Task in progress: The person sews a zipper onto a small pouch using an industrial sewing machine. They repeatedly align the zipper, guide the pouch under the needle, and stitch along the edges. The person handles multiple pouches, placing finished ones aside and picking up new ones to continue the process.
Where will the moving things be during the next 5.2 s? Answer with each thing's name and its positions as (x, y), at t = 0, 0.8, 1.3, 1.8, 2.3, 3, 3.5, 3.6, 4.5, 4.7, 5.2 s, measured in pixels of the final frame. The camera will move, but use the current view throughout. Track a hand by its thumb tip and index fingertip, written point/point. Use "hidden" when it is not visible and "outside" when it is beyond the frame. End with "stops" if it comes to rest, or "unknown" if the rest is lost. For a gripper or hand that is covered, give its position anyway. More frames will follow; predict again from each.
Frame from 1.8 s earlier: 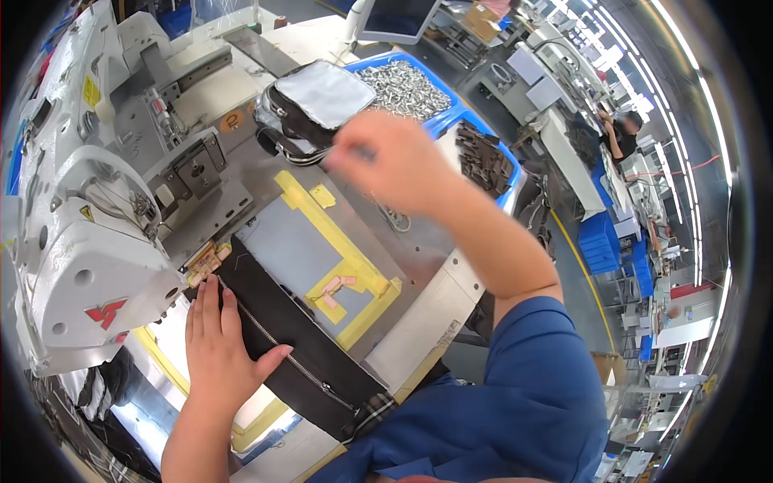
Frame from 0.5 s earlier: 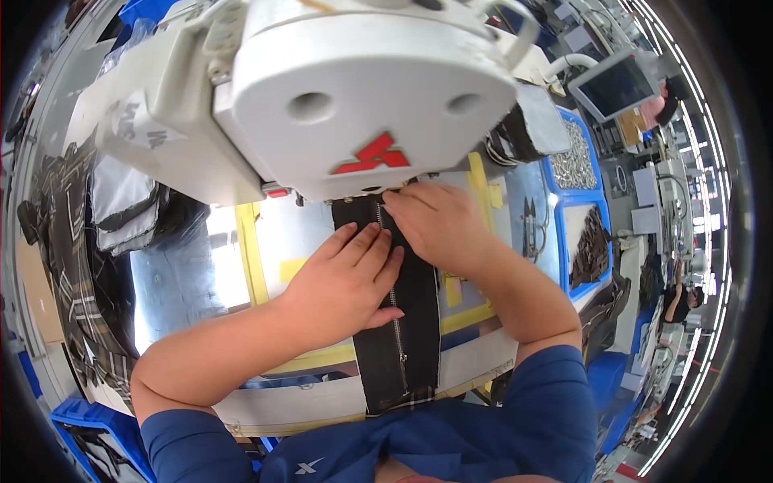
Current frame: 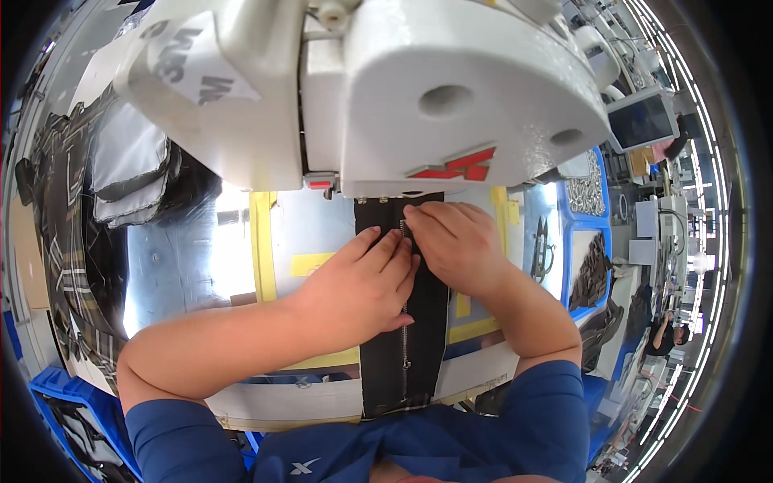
black fabric pouch panel with zipper: (403, 308) (405, 310) (404, 310) (403, 307) (384, 305) (378, 303) (372, 305) (373, 304) (390, 306) (392, 302) (396, 300)
small dark brown tab: (406, 210) (404, 209) (396, 211) (396, 207) (381, 199) hidden hidden hidden hidden hidden hidden
left hand: (401, 317)/(411, 258) (401, 321)/(406, 265) (395, 301)/(395, 236) (391, 299)/(392, 223) (372, 286)/(371, 210) (367, 289)/(366, 212) (366, 290)/(357, 213) (366, 292)/(356, 212) (380, 300)/(379, 222) (387, 289)/(383, 220) (392, 282)/(391, 228)
right hand: (422, 243)/(410, 212) (415, 234)/(408, 222) (413, 233)/(406, 219) (414, 237)/(406, 220) (404, 235)/(392, 215) (385, 241)/(380, 212) (382, 241)/(375, 207) (382, 240)/(374, 209) (402, 243)/(398, 221) (562, 185)/(563, 176) (571, 195)/(570, 192)

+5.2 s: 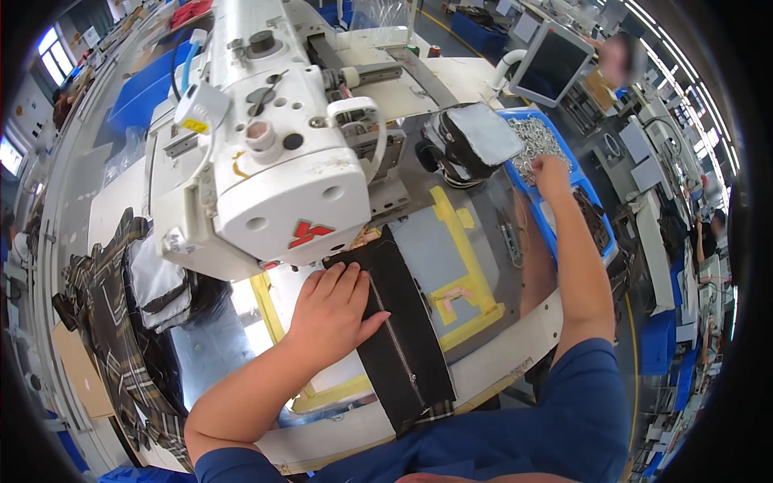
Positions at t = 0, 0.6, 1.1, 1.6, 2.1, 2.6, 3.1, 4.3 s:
small silver metal ring: hidden (402, 214) (373, 267) (372, 267) (364, 266) hidden hidden hidden
right hand: (536, 171)/(535, 168) (418, 210)/(407, 208) (385, 268)/(380, 263) (381, 263)/(375, 256) (378, 268)/(374, 261) (367, 247)/(375, 246) (388, 269)/(370, 255) (385, 266)/(372, 252)

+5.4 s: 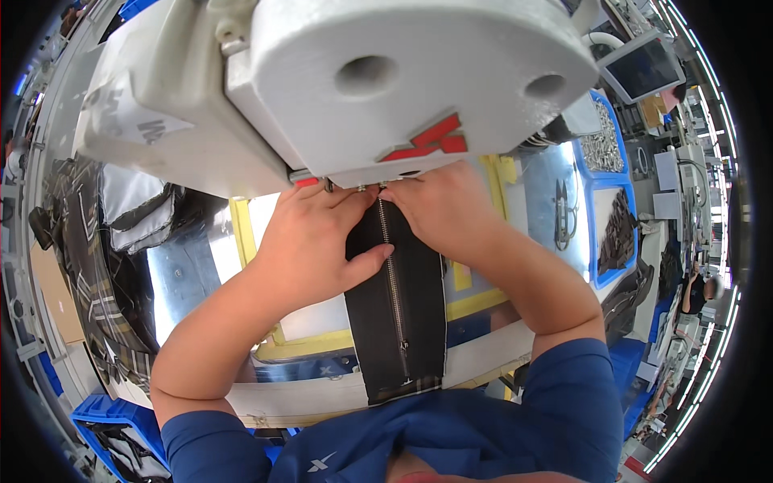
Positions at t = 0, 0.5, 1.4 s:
left hand: (379, 251)/(368, 194) (379, 257)/(363, 194) (393, 300)/(363, 196)
right hand: (403, 203)/(395, 196) (397, 202)/(391, 193) (376, 267)/(389, 188)

